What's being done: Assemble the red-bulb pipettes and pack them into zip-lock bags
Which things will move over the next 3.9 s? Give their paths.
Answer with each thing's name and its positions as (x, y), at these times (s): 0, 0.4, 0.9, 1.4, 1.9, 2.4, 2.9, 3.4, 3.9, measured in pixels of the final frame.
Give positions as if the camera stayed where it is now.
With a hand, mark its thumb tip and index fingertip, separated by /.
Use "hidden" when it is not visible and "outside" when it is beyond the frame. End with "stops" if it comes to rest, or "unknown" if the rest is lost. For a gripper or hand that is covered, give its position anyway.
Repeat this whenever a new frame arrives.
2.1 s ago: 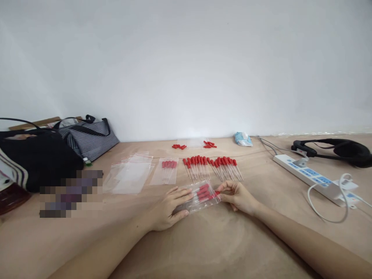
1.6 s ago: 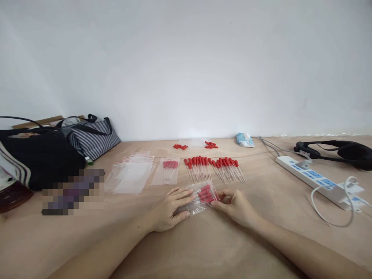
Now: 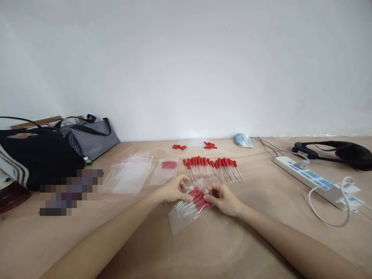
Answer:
clear zip-lock bag: (189, 206) (168, 193) (164, 171) stops
clear zip-lock bag: hidden hidden hidden (120, 176) (196, 209) (195, 209) (194, 202) (197, 203) (198, 204)
left hand: (192, 201)/(190, 185) (179, 182)/(176, 175) (155, 163)/(147, 157) (132, 170)/(132, 169) (197, 209)/(203, 196) (196, 208)/(201, 195) (186, 216)/(193, 194) (186, 216)/(194, 196) (187, 217)/(195, 197)
right hand: (202, 198)/(206, 198) (205, 189)/(205, 186) (206, 194)/(206, 196) (207, 194)/(206, 196) (211, 187)/(215, 197) (215, 222)/(208, 217) (216, 212)/(205, 199) (203, 159)/(204, 161) (220, 155)/(221, 156)

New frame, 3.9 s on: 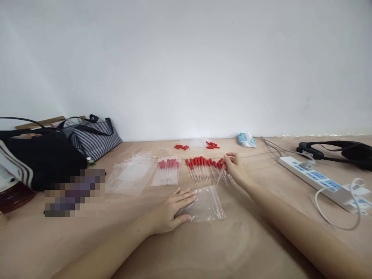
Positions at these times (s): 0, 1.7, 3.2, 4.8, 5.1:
red-bulb pipette: (223, 170) (201, 210) (201, 210) (201, 210) hidden
red-bulb pipette: hidden (220, 167) (200, 204) (200, 204) hidden
red-bulb pipette: hidden hidden (208, 168) (224, 183) (207, 193)
left hand: (191, 218)/(199, 198) (186, 216)/(193, 206) (188, 219)/(195, 201) (189, 218)/(195, 198) (188, 217)/(195, 196)
right hand: (223, 155)/(224, 156) (220, 165)/(221, 154) (205, 160)/(204, 160) (236, 172)/(235, 173) (216, 189)/(217, 190)

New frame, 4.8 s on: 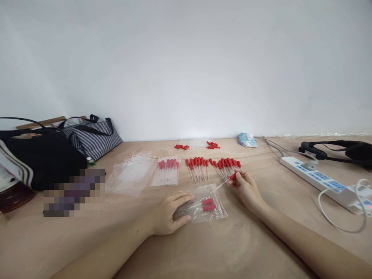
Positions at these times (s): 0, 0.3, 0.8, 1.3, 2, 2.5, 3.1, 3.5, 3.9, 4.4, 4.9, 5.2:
red-bulb pipette: (224, 183) (207, 194) (199, 198) (199, 198) (199, 198) hidden hidden hidden hidden hidden hidden hidden
red-bulb pipette: hidden hidden (217, 170) (214, 166) (217, 187) (210, 200) hidden hidden hidden hidden hidden hidden
red-bulb pipette: hidden hidden hidden hidden hidden hidden hidden hidden (215, 165) (223, 181) (205, 193) (200, 195)
right hand: (236, 172)/(236, 173) (216, 190)/(217, 190) (214, 175)/(212, 176) (211, 166)/(210, 157) (222, 183)/(222, 181) (223, 198)/(220, 196) (213, 197)/(218, 205) (216, 168)/(216, 170) (212, 154)/(213, 155) (235, 169)/(236, 173) (212, 194)/(209, 190) (207, 190)/(205, 192)

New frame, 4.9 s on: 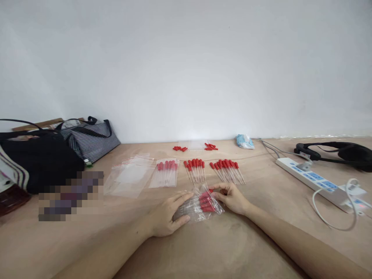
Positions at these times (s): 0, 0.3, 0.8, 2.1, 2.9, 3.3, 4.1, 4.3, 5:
clear zip-lock bag: (200, 205) (199, 204) (199, 204) (153, 178) stops
clear zip-lock bag: hidden hidden hidden (120, 180) (191, 206) (202, 209) (202, 207) stops
red-bulb pipette: hidden hidden hidden (216, 171) (216, 171) (215, 171) (229, 183) (225, 185) (199, 201)
left hand: (187, 217)/(194, 194) (186, 217)/(194, 195) (188, 218)/(192, 195) (138, 177)/(134, 177) (190, 206)/(197, 196) (192, 223)/(198, 203) (189, 222)/(198, 202) (190, 222)/(199, 202) (191, 220)/(198, 196)
right hand: (210, 195)/(208, 192) (205, 191)/(203, 194) (208, 194)/(208, 191) (203, 193)/(201, 191) (214, 173)/(210, 172) (213, 166)/(212, 166) (232, 171)/(232, 169) (228, 175)/(231, 174) (210, 198)/(207, 202)

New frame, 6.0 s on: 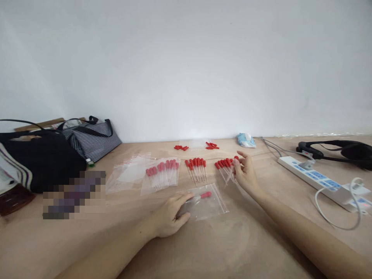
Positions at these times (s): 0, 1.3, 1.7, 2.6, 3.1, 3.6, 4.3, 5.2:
red-bulb pipette: (231, 171) (203, 200) (203, 200) hidden hidden hidden hidden hidden
red-bulb pipette: hidden (220, 170) (229, 176) (201, 199) hidden hidden hidden hidden
red-bulb pipette: hidden hidden hidden (238, 168) (239, 164) (221, 182) (199, 196) hidden
left hand: (188, 215)/(196, 197) (191, 217)/(198, 199) (191, 217)/(198, 199) (191, 217)/(197, 198) (191, 217)/(197, 197) (191, 217)/(198, 200) (190, 218)/(200, 203) (192, 216)/(203, 205)
right hand: (233, 160)/(235, 154) (220, 171)/(217, 161) (231, 171)/(236, 166) (230, 162)/(231, 162) (237, 149)/(237, 152) (231, 171)/(234, 172) (225, 169)/(223, 168) (234, 175)/(236, 173)

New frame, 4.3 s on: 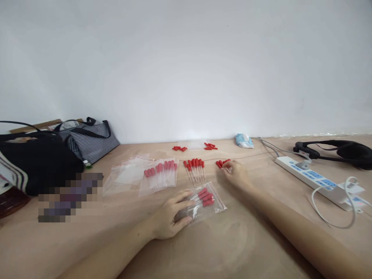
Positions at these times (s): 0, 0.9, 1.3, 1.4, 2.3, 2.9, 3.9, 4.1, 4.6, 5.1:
clear zip-lock bag: (202, 203) (201, 203) (202, 203) (202, 203) (199, 203) (199, 203) (198, 211) (194, 217) (170, 171) (173, 169)
red-bulb pipette: hidden (230, 183) (233, 181) (232, 182) (203, 203) hidden hidden hidden hidden hidden
left hand: (188, 219)/(198, 204) (190, 217)/(201, 206) (189, 218)/(200, 206) (189, 218)/(201, 206) (191, 218)/(201, 204) (192, 221)/(200, 203) (193, 218)/(199, 198) (194, 208)/(189, 182) (171, 162)/(161, 153) (142, 167)/(132, 162)
right hand: (223, 169)/(222, 169) (232, 176)/(234, 173) (235, 175)/(239, 171) (236, 175)/(240, 171) (216, 197)/(218, 210) (216, 206)/(222, 205) (215, 196)/(216, 202) (213, 196)/(213, 199) (216, 185)/(216, 182) (217, 189)/(215, 187)

